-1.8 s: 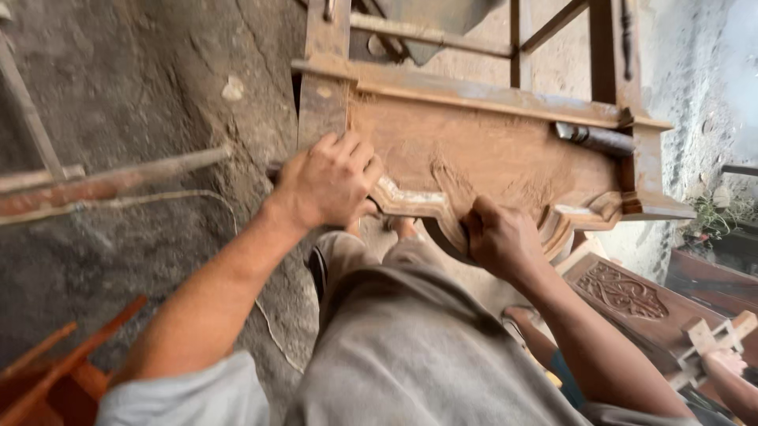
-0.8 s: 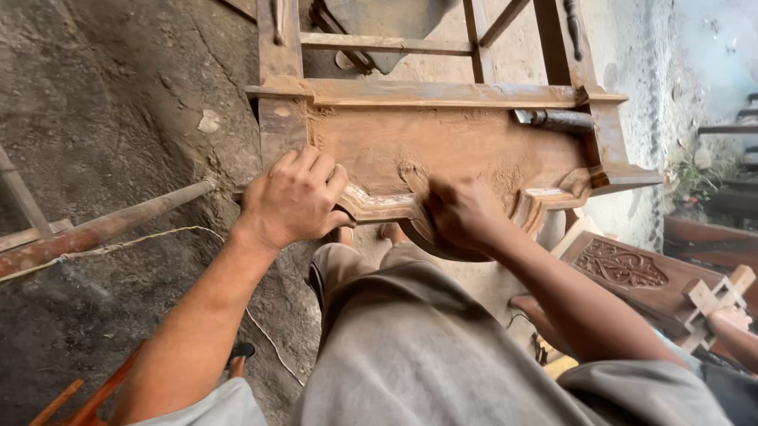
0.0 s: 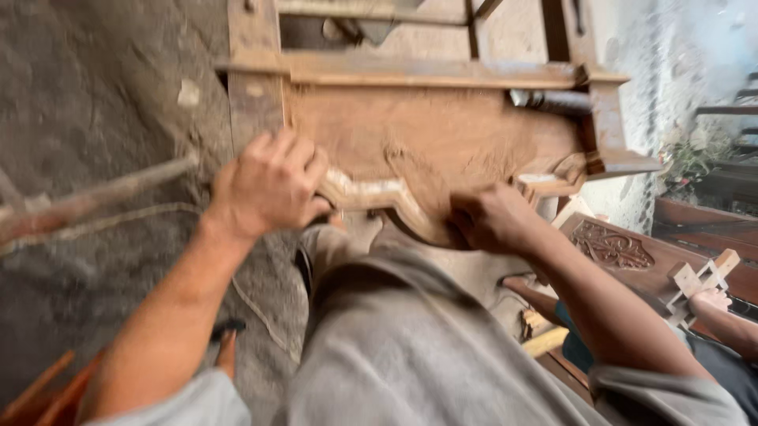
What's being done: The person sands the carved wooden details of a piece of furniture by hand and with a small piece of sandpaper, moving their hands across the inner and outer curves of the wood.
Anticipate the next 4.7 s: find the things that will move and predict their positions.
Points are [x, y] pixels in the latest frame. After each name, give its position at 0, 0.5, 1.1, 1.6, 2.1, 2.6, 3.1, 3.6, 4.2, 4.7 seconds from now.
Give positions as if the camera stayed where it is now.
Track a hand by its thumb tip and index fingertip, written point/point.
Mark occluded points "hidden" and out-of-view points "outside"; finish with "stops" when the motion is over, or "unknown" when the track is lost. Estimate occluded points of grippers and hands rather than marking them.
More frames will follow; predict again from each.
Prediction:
folded reddish-brown sandpaper: [461, 219] [457, 202] [424, 202] [434, 216] [410, 182] [441, 219] [478, 187] [430, 191] [443, 152] [441, 178]
left hand: [327, 205]/[308, 158] [328, 203]/[316, 155] [327, 203]/[314, 153] [330, 193]/[315, 143] [329, 196]/[306, 148] [332, 207]/[305, 159] [328, 200]/[308, 159] [334, 201]/[304, 153] [337, 202]/[296, 160] [339, 200]/[293, 140]
right hand: [443, 217]/[464, 219] [453, 213]/[457, 189] [422, 190]/[435, 196] [428, 209]/[435, 213] [408, 179]/[420, 184] [427, 208]/[440, 211] [473, 211]/[469, 212] [422, 181]/[440, 190] [443, 170]/[452, 168] [444, 173]/[442, 166]

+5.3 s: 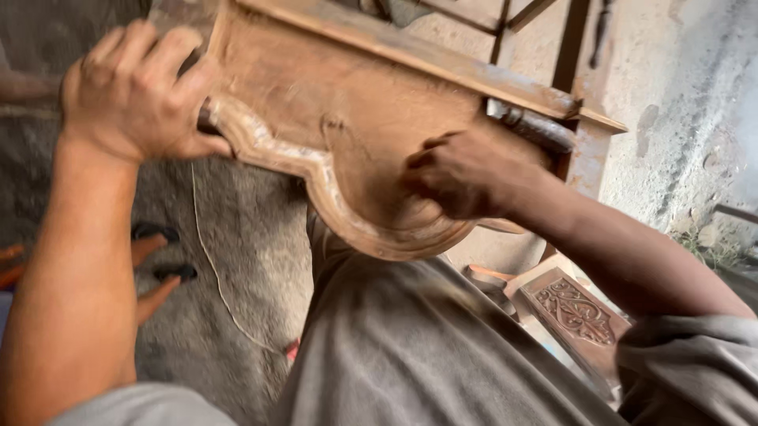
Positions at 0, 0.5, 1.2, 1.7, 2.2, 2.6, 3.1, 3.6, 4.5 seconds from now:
folded reddish-brown sandpaper: [418, 173] [447, 183] [430, 215] [405, 220] [339, 165] [333, 153] [292, 140] [238, 112] [282, 127]
left hand: [246, 150]/[197, 69] [243, 156]/[198, 77] [246, 158]/[195, 79] [249, 151]/[195, 64] [241, 158]/[199, 76] [228, 155]/[197, 71] [206, 137]/[164, 54] [208, 118]/[168, 69] [201, 128]/[156, 53]
right hand: [442, 185]/[428, 188] [448, 203]/[423, 193] [420, 222]/[418, 212] [390, 230]/[407, 228] [334, 159]/[343, 163] [323, 159]/[338, 156] [276, 156]/[304, 149] [230, 107]/[245, 110] [268, 122]/[285, 133]

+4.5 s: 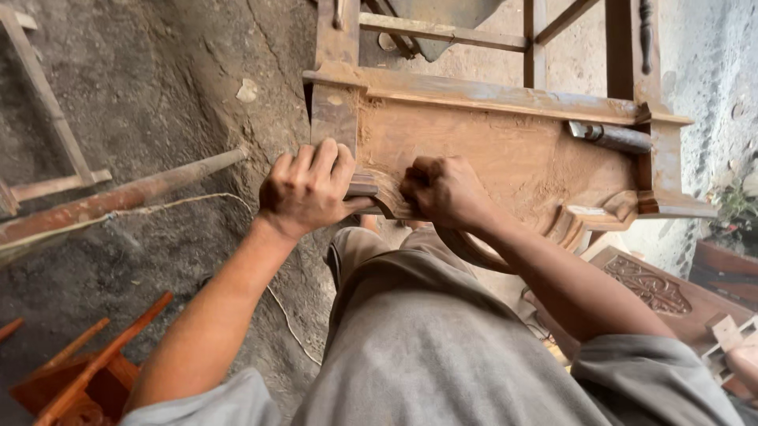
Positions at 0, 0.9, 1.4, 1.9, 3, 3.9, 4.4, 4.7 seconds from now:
folded reddish-brown sandpaper: [413, 182] [550, 208] [607, 267] [533, 232] [383, 158] [376, 164] [414, 178] [391, 166]
left hand: [382, 200]/[333, 151] [371, 218]/[384, 187] [449, 248]/[421, 199] [386, 101]/[373, 61] [382, 78]/[361, 53] [376, 78]/[352, 59] [378, 79]/[354, 57] [380, 81]/[358, 54]
right hand: [404, 181]/[414, 186] [530, 209]/[541, 207] [582, 258]/[593, 256] [530, 240]/[520, 222] [383, 166]/[386, 150] [379, 177]/[383, 165] [434, 194]/[416, 182] [391, 179]/[392, 165]

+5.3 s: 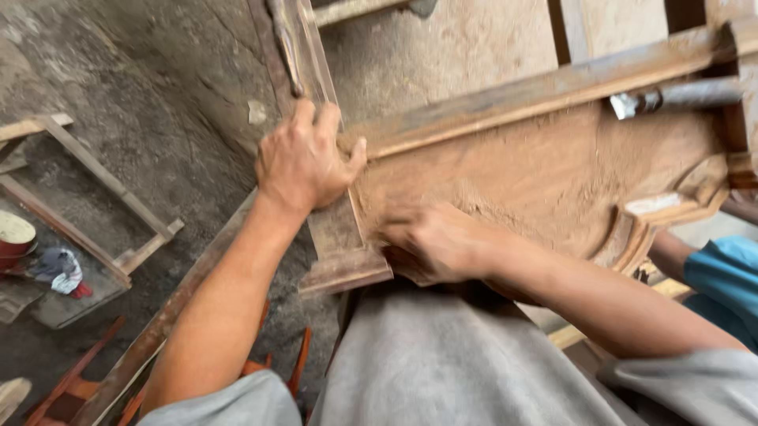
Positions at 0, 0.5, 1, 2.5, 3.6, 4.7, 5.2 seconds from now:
folded reddish-brown sandpaper: [388, 245] [389, 229] [439, 239] [569, 334] [519, 213] stops
scraper blade with dark wooden handle: [675, 98] [675, 98] [675, 98] [675, 98] [662, 110] [435, 173] [353, 198]
left hand: [359, 132]/[329, 110] [367, 130]/[337, 110] [366, 143]/[337, 121] [533, 390]/[530, 356] [373, 300]/[373, 261] [323, 25]/outside [306, 18]/[320, 6]
right hand: [397, 262]/[388, 242] [401, 244]/[385, 223] [450, 265]/[427, 241] [575, 360]/[586, 353] [696, 128]/[718, 118] [411, 165]/[433, 155] [299, 195]/[310, 194]

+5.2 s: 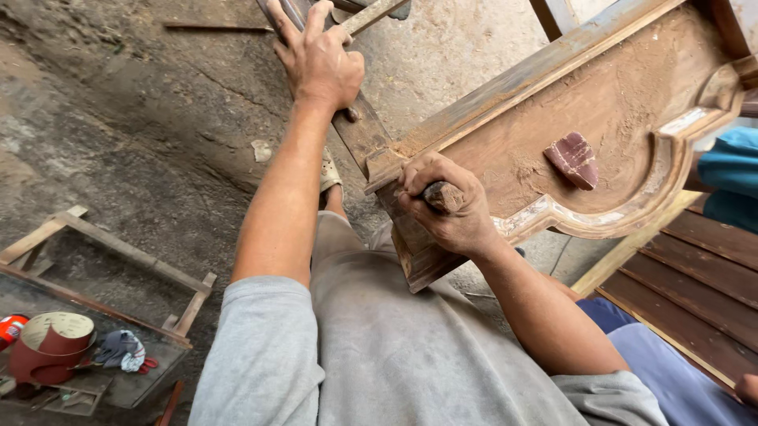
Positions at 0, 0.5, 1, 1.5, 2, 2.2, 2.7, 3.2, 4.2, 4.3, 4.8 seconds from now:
scraper blade with dark wooden handle: [436, 195] [451, 226] [544, 228] [557, 189] [626, 248] [642, 286] [496, 339] [450, 299] [450, 203] [460, 215] [448, 171]
left hand: [342, 59]/[347, 45] [342, 74]/[349, 50] [347, 58]/[345, 46] [381, 64]/[382, 23] [367, 209]/[413, 189] [382, 201]/[406, 186] [504, 87]/[550, 93] [539, 112]/[589, 100] [537, 103]/[593, 101] stops
right hand: [405, 203]/[419, 198] [417, 230]/[432, 224] [490, 240]/[505, 222] [493, 207]/[505, 196] [529, 237]/[557, 230] [508, 238]/[541, 234] [415, 264]/[445, 278] [402, 256]/[416, 270] [395, 191]/[404, 203] [416, 209]/[422, 214] [394, 174]/[416, 186]

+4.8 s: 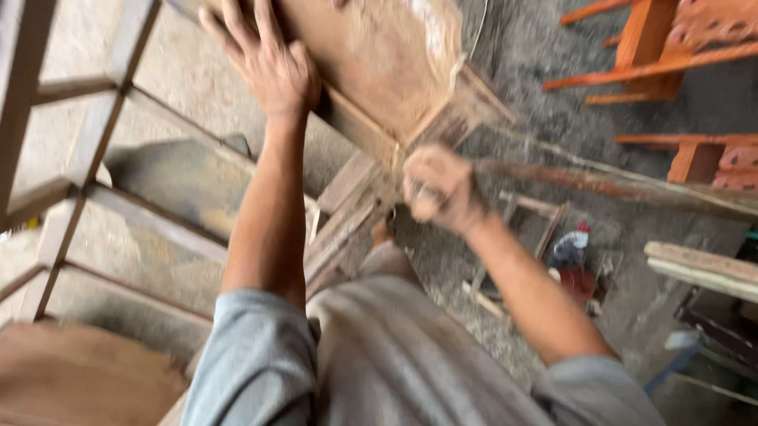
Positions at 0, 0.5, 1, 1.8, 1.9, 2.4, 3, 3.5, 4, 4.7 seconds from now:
scraper blade with dark wooden handle: [423, 198] [462, 147] [426, 192] [437, 159] [416, 190] [447, 143] [454, 133] [430, 179] [427, 193] [421, 202]
left hand: [287, 48]/outside [285, 58]/outside [292, 49]/outside [293, 59]/outside [292, 56]/outside [290, 60]/outside [290, 59]/outside [297, 65]/outside [279, 56]/outside [278, 51]/outside
right hand: [416, 187]/[420, 165] [430, 144]/[440, 135] [409, 168]/[418, 170] [412, 161]/[423, 146] [397, 174]/[410, 166] [414, 143]/[429, 139] [419, 132]/[435, 127] [413, 180]/[416, 168] [414, 179]/[419, 178] [414, 195]/[423, 191]

